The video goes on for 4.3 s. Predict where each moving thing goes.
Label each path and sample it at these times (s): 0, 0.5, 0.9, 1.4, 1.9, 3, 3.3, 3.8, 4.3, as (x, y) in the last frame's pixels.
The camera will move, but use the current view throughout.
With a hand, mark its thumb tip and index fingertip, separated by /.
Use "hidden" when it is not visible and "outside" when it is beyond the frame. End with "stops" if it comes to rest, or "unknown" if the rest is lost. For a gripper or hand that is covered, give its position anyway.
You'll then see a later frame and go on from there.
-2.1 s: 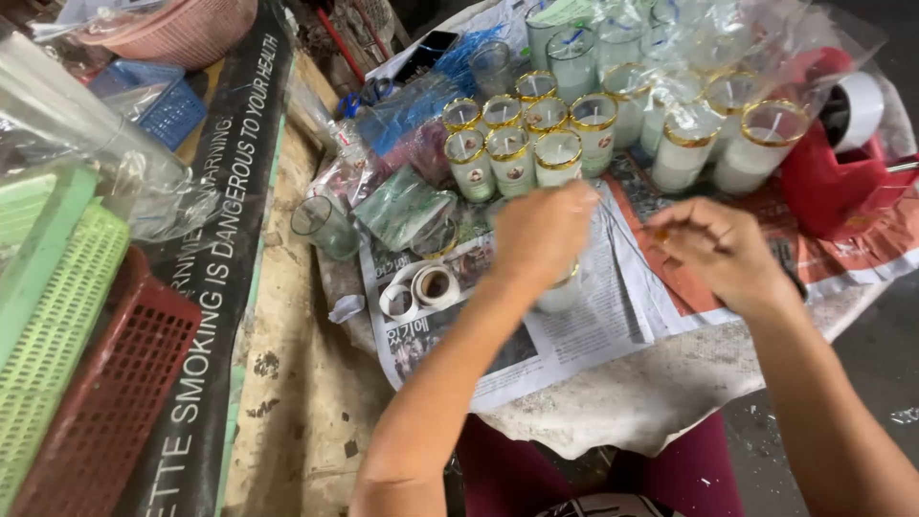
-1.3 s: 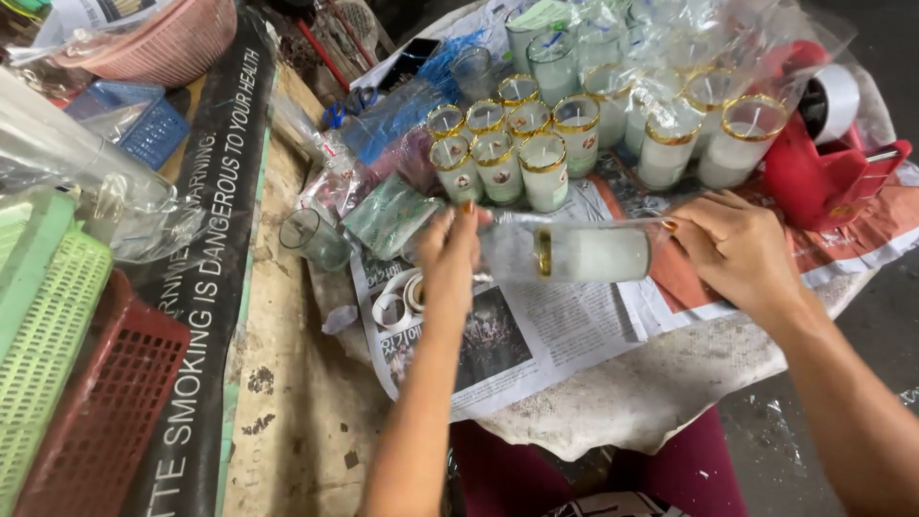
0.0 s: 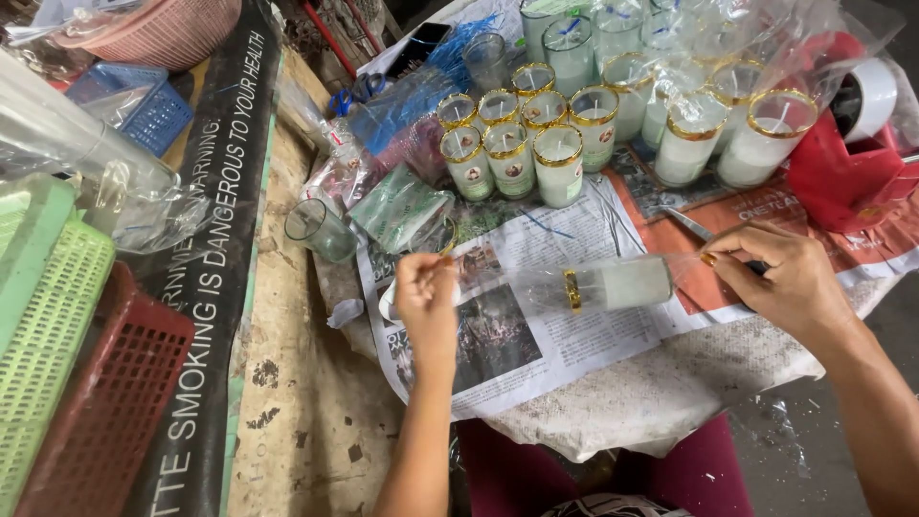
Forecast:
left hand: (451, 268)/(443, 261) (588, 302)/(582, 255) (575, 273)/(574, 278) (575, 285)/(570, 288) (573, 279)/(569, 278) (579, 313)/(581, 267) (581, 311)/(582, 267) (584, 308)/(587, 266) (586, 300)/(585, 266)
right hand: (712, 259)/(703, 254) (652, 293)/(648, 246) (664, 255)/(662, 264) (681, 273)/(678, 281) (665, 272)/(666, 280) outside/(918, 146) outside (868, 240)/(867, 232) (641, 277)/(642, 256)

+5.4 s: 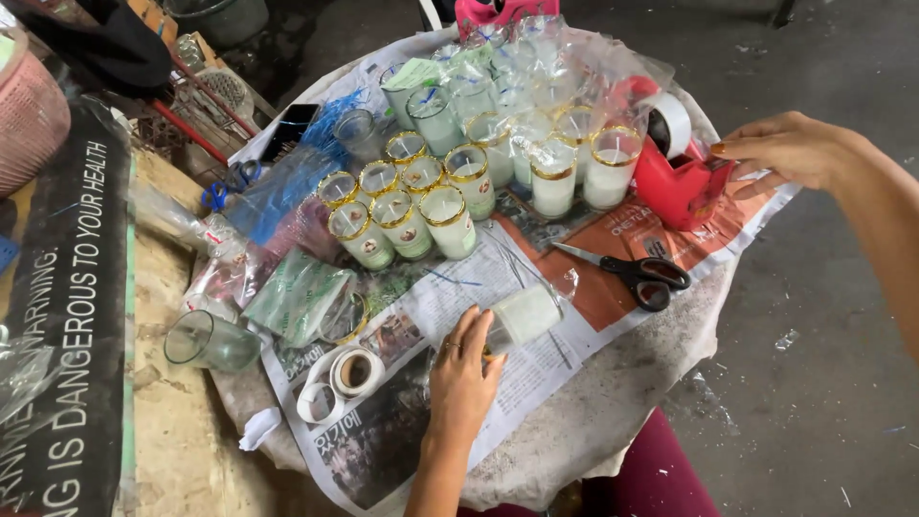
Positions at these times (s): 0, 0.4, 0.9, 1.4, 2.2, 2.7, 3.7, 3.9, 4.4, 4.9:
gold-rimmed glass candle in clear plastic bag: (520, 317) (516, 318) (517, 315) (499, 319) (521, 318) (522, 305) (505, 326) (512, 320) stops
left hand: (500, 355)/(487, 314) (497, 354)/(486, 314) (496, 354)/(480, 310) (504, 351)/(472, 308) (521, 346)/(493, 297) (505, 299)/(519, 276) (521, 315)/(504, 293) (518, 311)/(503, 292) (516, 318)/(513, 295) (518, 312)/(511, 297)
right hand: (711, 150)/(709, 155) (739, 161)/(742, 160) (709, 223)/(708, 225) (491, 320)/(487, 307) (555, 332)/(544, 348) (533, 341)/(533, 294) (516, 300)/(519, 306) (533, 288)/(520, 288) (701, 150)/(702, 152) (696, 220)/(695, 217)

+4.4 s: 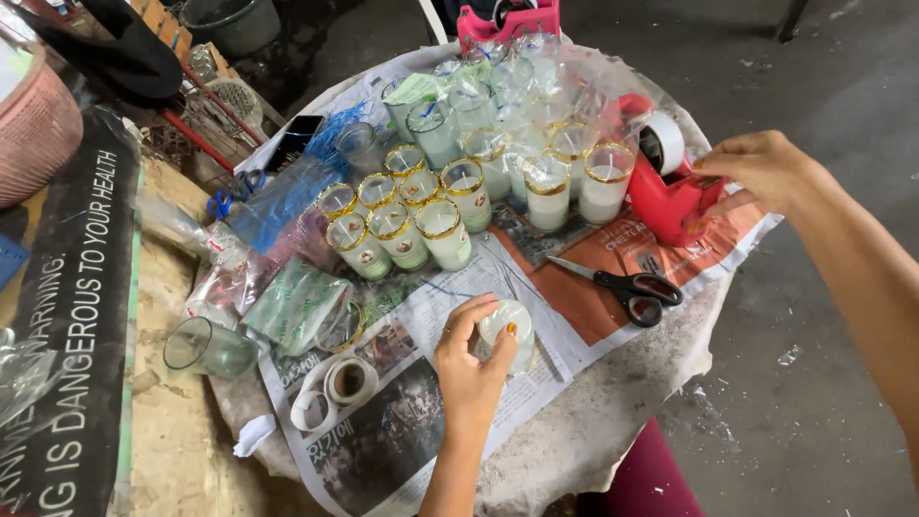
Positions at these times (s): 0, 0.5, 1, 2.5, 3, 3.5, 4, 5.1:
gold-rimmed glass candle in clear plastic bag: (507, 335) (507, 335) (502, 340) (552, 354) (579, 211) (583, 215) (558, 216) (547, 190)
gold-rimmed glass candle: (467, 194) (467, 194) (467, 194) (467, 194) (467, 194) (467, 194) (467, 194) (444, 200)
gold-rimmed glass candle in clear plastic bag: (547, 194) (547, 194) (547, 194) (547, 194) (547, 194) (541, 190) (528, 192) (502, 190)
left hand: (505, 332)/(502, 309) (507, 326)/(500, 311) (493, 320)/(495, 311) (524, 333)/(534, 319) (523, 303)/(504, 262) (560, 214)/(521, 174) (523, 234)/(507, 187) (462, 200)/(463, 191)
right hand: (692, 168)/(693, 169) (689, 236)/(689, 233) (509, 335)/(507, 319) (540, 307)/(526, 300) (557, 244)/(589, 187) (569, 244)/(597, 203) (542, 248)/(547, 191) (535, 228)/(530, 219)

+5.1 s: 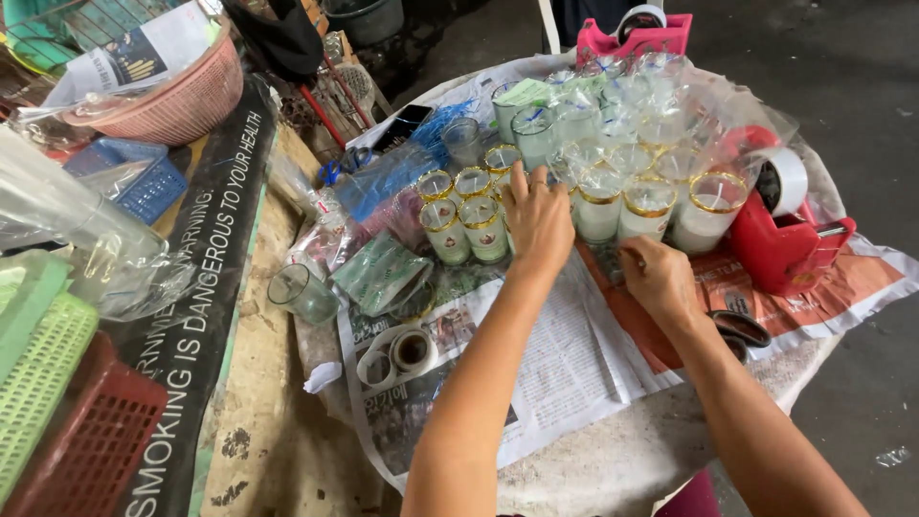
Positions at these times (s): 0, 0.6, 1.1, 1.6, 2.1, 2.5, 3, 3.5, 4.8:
gold-rimmed glass candle: (538, 208) (543, 137) (569, 320) stops
greenish packet of plastic bags: (381, 274) (381, 274) (381, 274) (375, 271) (377, 266) (355, 255) (399, 274) (389, 279) (389, 279)
clear plastic bag: hidden hidden hidden hidden hidden hidden hidden (541, 401) (522, 419)
left hand: (556, 211)/(559, 203) (545, 141)/(530, 150) (541, 335)/(559, 334) (393, 302)/(401, 316) (380, 293)/(383, 284) (320, 230)/(329, 238) (371, 197)/(369, 214) (553, 409)/(532, 423) (571, 488)/(598, 484)
right hand: (623, 253)/(620, 243) (634, 252)/(624, 248) (637, 252)/(628, 249) (630, 256)/(623, 254) (634, 263)/(622, 260) (631, 262)/(621, 260) (653, 251)/(636, 248) (545, 399)/(546, 399) (547, 407)/(555, 411)

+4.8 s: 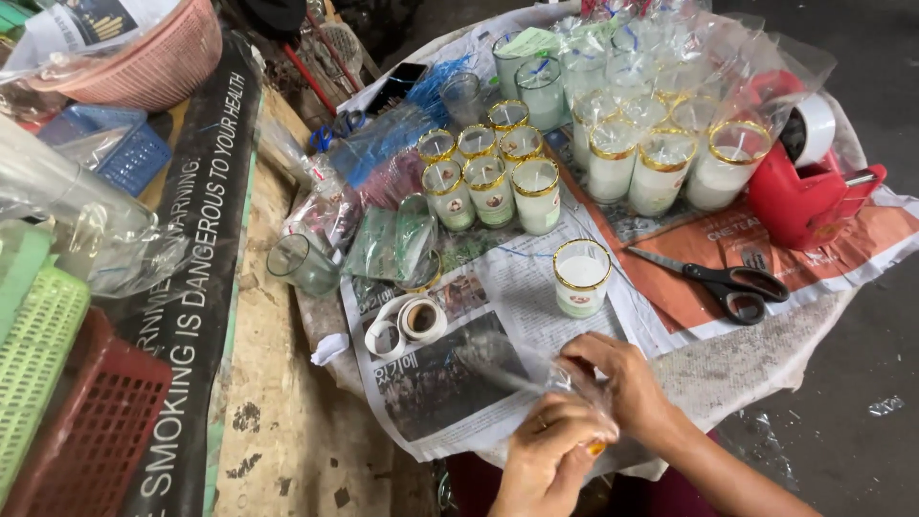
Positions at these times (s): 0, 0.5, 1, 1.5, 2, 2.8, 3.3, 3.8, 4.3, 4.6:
gold-rimmed glass candle: (582, 277) (582, 277) (582, 277) (579, 274) (570, 299) (528, 283) (527, 292) (524, 312) (542, 275) (557, 260)
clear plastic bag: (534, 376) (535, 377) (565, 372) (505, 306) (538, 302) (528, 289) (525, 254) (524, 286) (533, 259) (552, 247)
left hand: (590, 440)/(616, 435) (520, 344)/(501, 372) (557, 420)/(569, 422) (488, 326)/(495, 297) (556, 323)/(544, 289) (497, 294)/(494, 253) (476, 237)/(485, 180) (559, 262)/(523, 264) (538, 180)/(530, 200) (573, 140)/(552, 179)
right hand: (557, 364)/(564, 368) (537, 444)/(544, 452) (586, 344)/(597, 316) (576, 295)/(564, 223) (576, 324)/(591, 261) (568, 276)/(547, 251) (588, 234)/(568, 202) (663, 187)/(649, 159) (611, 317)/(599, 262) (610, 288)/(602, 268)

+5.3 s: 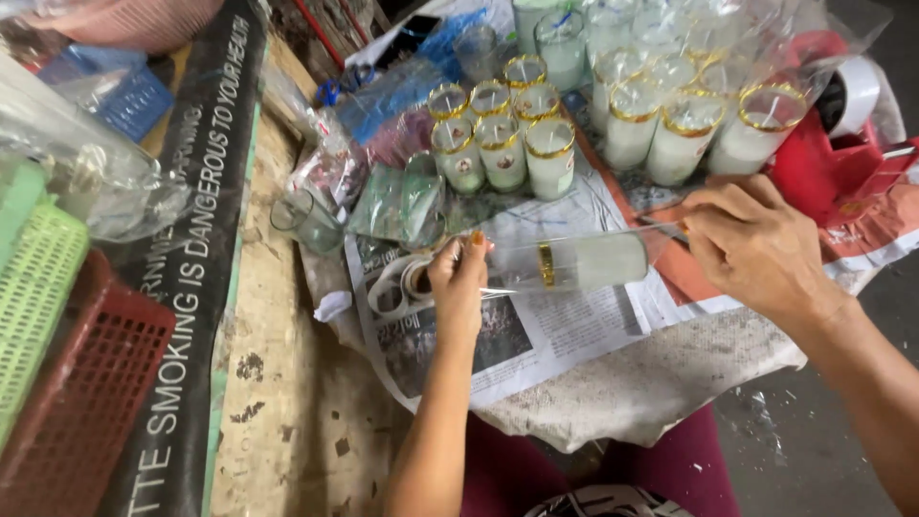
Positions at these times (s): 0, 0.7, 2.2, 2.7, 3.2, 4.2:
gold-rimmed glass candle: (593, 261) (591, 277) (603, 283) (608, 289) (603, 287) (600, 272)
clear plastic bag: (574, 263) (580, 277) (599, 283) (608, 289) (603, 286) (600, 272)
left hand: (479, 236)/(489, 253) (477, 263)/(491, 263) (553, 279)/(544, 289) (554, 284)/(584, 275) (572, 324)/(573, 274) (577, 312)/(571, 257)
right hand: (702, 208)/(694, 233) (698, 239)/(687, 245) (646, 276)/(645, 272) (653, 262)/(650, 278) outside (836, 237)/(826, 236)

